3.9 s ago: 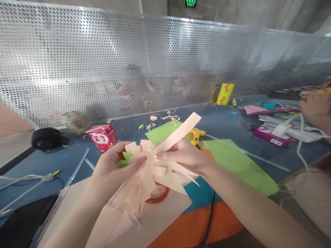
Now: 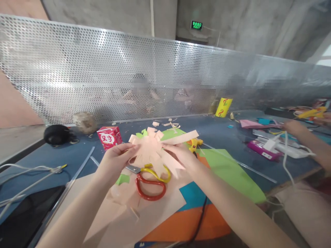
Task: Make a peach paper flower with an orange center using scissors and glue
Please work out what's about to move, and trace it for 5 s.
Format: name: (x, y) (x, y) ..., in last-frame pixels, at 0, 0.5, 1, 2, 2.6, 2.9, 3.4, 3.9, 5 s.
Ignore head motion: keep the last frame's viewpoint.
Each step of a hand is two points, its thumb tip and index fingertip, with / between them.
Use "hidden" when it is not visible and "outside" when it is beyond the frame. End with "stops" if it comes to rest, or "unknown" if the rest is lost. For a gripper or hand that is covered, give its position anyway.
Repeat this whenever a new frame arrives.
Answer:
peach paper flower: (154, 149) (153, 147) (152, 149) (153, 149) (152, 156) (145, 151) (125, 148) (115, 149) (104, 151)
scissors with red and yellow handles: (146, 177) (146, 177) (146, 177) (146, 177) (146, 177) (146, 177) (145, 177) (146, 176) (170, 157)
left hand: (142, 147)/(140, 149) (141, 144)/(138, 143) (144, 149)/(139, 146) (137, 147)/(128, 133) (147, 155)/(143, 149) (142, 151)/(137, 148) (127, 145)/(125, 139) (119, 145)/(114, 133) (103, 145)/(96, 136)
right hand: (162, 144)/(160, 143) (162, 144)/(161, 142) (159, 147)/(158, 142) (159, 148)/(160, 144) (156, 152)/(157, 151) (166, 138)/(160, 147) (151, 187)/(156, 177) (159, 174)/(151, 173) (163, 159)/(168, 167)

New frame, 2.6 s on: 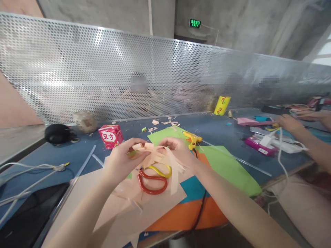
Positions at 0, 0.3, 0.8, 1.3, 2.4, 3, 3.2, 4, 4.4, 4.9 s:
peach paper flower: (153, 153) (146, 148) (127, 145) (117, 146) (107, 148) (116, 154) (115, 154) (117, 154) stops
scissors with red and yellow handles: (149, 174) (149, 174) (147, 173) (148, 172) (173, 152) stops
left hand: (148, 152)/(145, 146) (143, 148)/(139, 146) (129, 142)/(126, 137) (121, 142)/(116, 131) (106, 143)/(99, 133) (114, 149)/(109, 139) (114, 150)/(109, 139) (116, 148)/(111, 139) (117, 149)/(112, 142) (117, 151)/(112, 143)
right hand: (158, 149)/(159, 148) (167, 135)/(160, 144) (153, 182)/(157, 173) (160, 171)/(153, 170) (164, 155)/(169, 163) (162, 156)/(169, 166) (162, 155)/(170, 165) (162, 153)/(171, 165) (163, 156)/(170, 164) (160, 154)/(168, 162)

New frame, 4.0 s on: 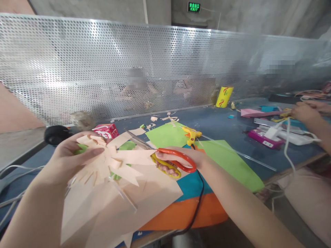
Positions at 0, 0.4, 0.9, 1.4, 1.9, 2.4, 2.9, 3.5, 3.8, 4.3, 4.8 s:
peach paper flower: (107, 154) (109, 155) (109, 156) (109, 157) (124, 147) (141, 154) (143, 155) (143, 156) (145, 156) (143, 150) (146, 139)
scissors with red and yellow handles: (162, 154) (162, 153) (161, 153) (160, 151) (165, 153) (167, 160) stops
left hand: (105, 149)/(100, 140) (107, 150)/(102, 142) (106, 151)/(103, 144) (108, 150)/(103, 142) (124, 143)/(120, 135) (141, 152)/(138, 144) (143, 151)/(140, 144) (143, 150)/(139, 143) (144, 153)/(140, 145) (131, 140)/(137, 136) (136, 145)/(132, 141)
right hand: (153, 152)/(163, 164) (154, 156)/(163, 163) (152, 154)/(162, 161) (153, 148)/(163, 159) (167, 149)/(169, 147) (147, 151)/(146, 138) (149, 150)/(147, 133) (150, 146)/(147, 132) (149, 150)/(149, 135) (151, 144)/(154, 136) (157, 135)/(162, 132)

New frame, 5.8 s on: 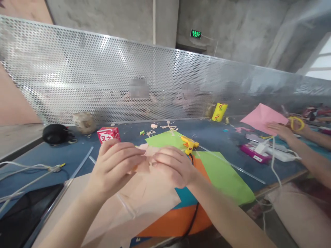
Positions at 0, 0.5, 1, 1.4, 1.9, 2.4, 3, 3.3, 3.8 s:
peach paper flower: (146, 160) (149, 158) (149, 156) (144, 152) (146, 153) (146, 153) (143, 151) (136, 145) (140, 150)
yellow hot glue gun: (189, 144) (189, 144) (189, 144) (189, 144) (189, 143) (189, 143) (186, 129) (186, 123) (177, 134)
left hand: (138, 161)/(144, 158) (137, 170)/(139, 175) (143, 156)/(138, 150) (144, 149)/(136, 143) (146, 151)/(138, 145) (143, 151)/(136, 145) (132, 163)/(149, 169) (133, 158)/(143, 161) (138, 174)/(145, 167)
right hand: (162, 168)/(153, 169) (160, 170)/(156, 171) (157, 156)/(157, 146) (175, 132)/(170, 134) (181, 133)/(179, 135) (190, 143)/(194, 143) (186, 136)/(186, 137) (183, 133)/(182, 132) (174, 147)/(178, 139)

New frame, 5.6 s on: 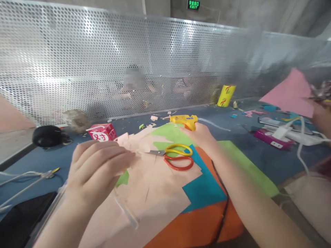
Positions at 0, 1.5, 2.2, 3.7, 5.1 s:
peach paper flower: (136, 147) (148, 160) (151, 163) stops
yellow hot glue gun: (185, 121) (187, 133) stops
left hand: (124, 156)/(130, 157) (135, 164)/(148, 163) (134, 168)/(149, 166) (140, 164)/(148, 164) (150, 154)/(141, 146)
right hand: (181, 129)/(186, 132) (164, 159)/(160, 157) (164, 159)/(159, 157) (160, 160)/(159, 150) (162, 146)/(160, 149)

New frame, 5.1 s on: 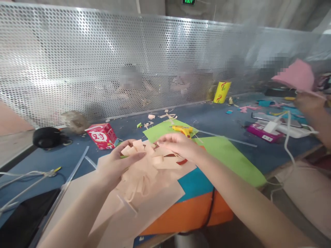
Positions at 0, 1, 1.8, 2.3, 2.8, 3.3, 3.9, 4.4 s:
peach paper flower: (148, 157) (154, 164) (142, 157) (143, 159) (148, 160) (150, 156) (151, 158) (152, 159)
left hand: (146, 151)/(138, 144) (154, 160)/(148, 153) (140, 185)/(150, 182) (143, 187)/(154, 178) (136, 171)/(151, 169) (148, 149)/(141, 146) (151, 153)/(147, 146) (153, 154)/(147, 150)
right hand: (158, 143)/(156, 145) (157, 154)/(157, 153) (161, 159)/(152, 163) (161, 156)/(152, 165) (157, 156)/(151, 145) (156, 152)/(155, 133) (158, 145)/(158, 149) (156, 159)/(157, 154)

